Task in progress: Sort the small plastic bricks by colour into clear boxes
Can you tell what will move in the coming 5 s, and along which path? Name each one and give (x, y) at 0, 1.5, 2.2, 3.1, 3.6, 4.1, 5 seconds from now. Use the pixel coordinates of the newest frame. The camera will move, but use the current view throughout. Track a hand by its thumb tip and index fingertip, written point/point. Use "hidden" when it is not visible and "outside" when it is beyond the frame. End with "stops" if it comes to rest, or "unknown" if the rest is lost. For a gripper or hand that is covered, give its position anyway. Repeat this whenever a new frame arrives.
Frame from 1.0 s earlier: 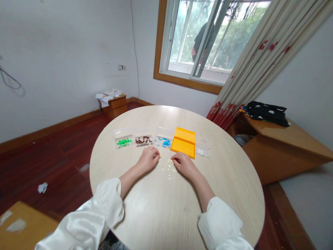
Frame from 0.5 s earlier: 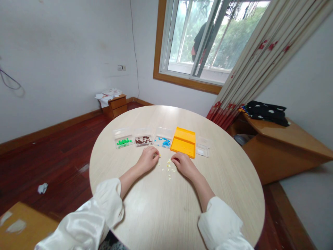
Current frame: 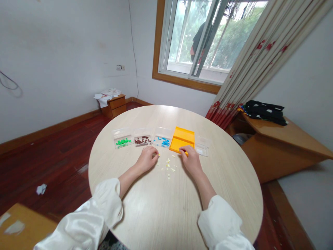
left hand: (157, 155)/(158, 156) (166, 155)/(168, 156) (167, 163)/(169, 165) (163, 156)/(165, 157) (166, 154)/(166, 155) (169, 157)/(166, 155) (168, 154)/(166, 153)
right hand: (181, 150)/(179, 152) (179, 150)/(177, 151) (183, 149)/(180, 149) (169, 166)/(167, 166) (171, 157)/(170, 158) (168, 156)/(166, 157) (170, 155)/(167, 156)

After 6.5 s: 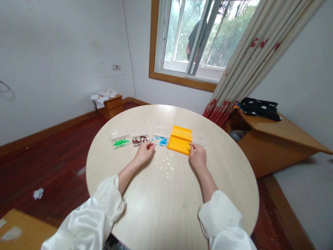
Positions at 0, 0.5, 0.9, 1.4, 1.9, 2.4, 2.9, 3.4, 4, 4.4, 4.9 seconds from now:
clear box for cream bricks: (200, 141) (199, 145) (198, 144) (160, 146) (156, 150) (158, 152) stops
left hand: (154, 147)/(155, 149) (152, 156)/(156, 156) (155, 158)/(158, 159) (159, 164)/(162, 165) (157, 162)/(159, 164) (153, 153)/(154, 155) (156, 167)/(156, 166) (156, 170)/(158, 170) (152, 151)/(154, 150) (153, 149)/(155, 149) (154, 152)/(156, 153)
right hand: (192, 147)/(188, 145) (203, 155)/(200, 152) (201, 149)/(199, 149) (168, 152)/(164, 151) (161, 156)/(158, 156) (174, 153)/(171, 154) (172, 156)/(170, 157) (174, 157)/(171, 157) (173, 156)/(171, 157) (172, 150)/(169, 151) (167, 151)/(162, 149)

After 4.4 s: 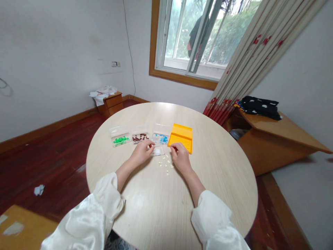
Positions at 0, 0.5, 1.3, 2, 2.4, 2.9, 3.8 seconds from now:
left hand: (153, 147)/(155, 146) (154, 150)/(156, 151) (160, 162)/(161, 165) (154, 149)/(157, 148) (155, 149)/(157, 149) (160, 161)/(163, 161) (154, 148)/(156, 150)
right hand: (172, 148)/(169, 149) (167, 149)/(162, 147) (164, 159)/(161, 159) (164, 158)/(162, 161) (165, 158)/(163, 160) (165, 151)/(164, 151) (164, 161)/(161, 161)

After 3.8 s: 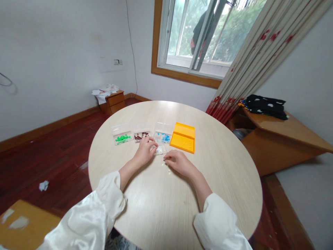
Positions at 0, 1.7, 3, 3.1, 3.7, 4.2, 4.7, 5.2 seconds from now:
left hand: (156, 147)/(158, 149) (166, 160)/(167, 161) (170, 175)/(171, 173) (169, 173)/(172, 173) (168, 172)/(171, 174) (170, 172)/(171, 175) (158, 148)/(160, 149) (156, 148)/(158, 146)
right hand: (166, 160)/(163, 160) (171, 161)/(168, 162) (173, 158)/(169, 159) (173, 157)/(169, 158) (170, 146)/(168, 146) (177, 158)/(173, 157) (176, 167)/(172, 164) (177, 163)/(172, 164)

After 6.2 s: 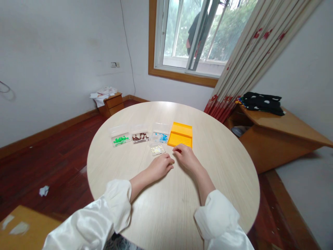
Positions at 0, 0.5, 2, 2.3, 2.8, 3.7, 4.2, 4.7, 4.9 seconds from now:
left hand: (173, 166)/(173, 166) (170, 164)/(172, 166) (154, 147)/(157, 147) (152, 144)/(156, 144) (149, 145)/(148, 134) (151, 147)/(158, 144) (157, 150)/(160, 150) stops
right hand: (175, 151)/(172, 152) (175, 152)/(172, 152) (166, 147)/(163, 147) (168, 147)/(163, 146) (167, 148)/(162, 144) (159, 159)/(161, 138) (158, 159)/(157, 146) (160, 153)/(157, 147) (160, 153)/(157, 147)

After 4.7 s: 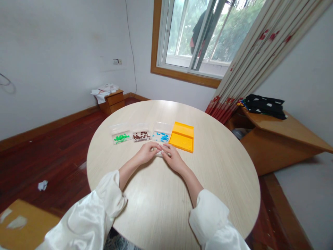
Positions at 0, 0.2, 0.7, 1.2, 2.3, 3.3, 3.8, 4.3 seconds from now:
clear box for cream bricks: (160, 152) (160, 152) (162, 149) (205, 146) stops
left hand: (159, 150)/(162, 151) (159, 151)/(162, 151) (152, 141)/(154, 141) (118, 125)/(118, 121) (118, 144)/(119, 141) (140, 145)/(143, 139) (152, 136)/(151, 127) (160, 142)/(163, 134)
right hand: (162, 152)/(158, 146) (161, 153)/(158, 146) (162, 154)/(163, 143) (200, 146)/(209, 140) (204, 150)/(210, 145) stops

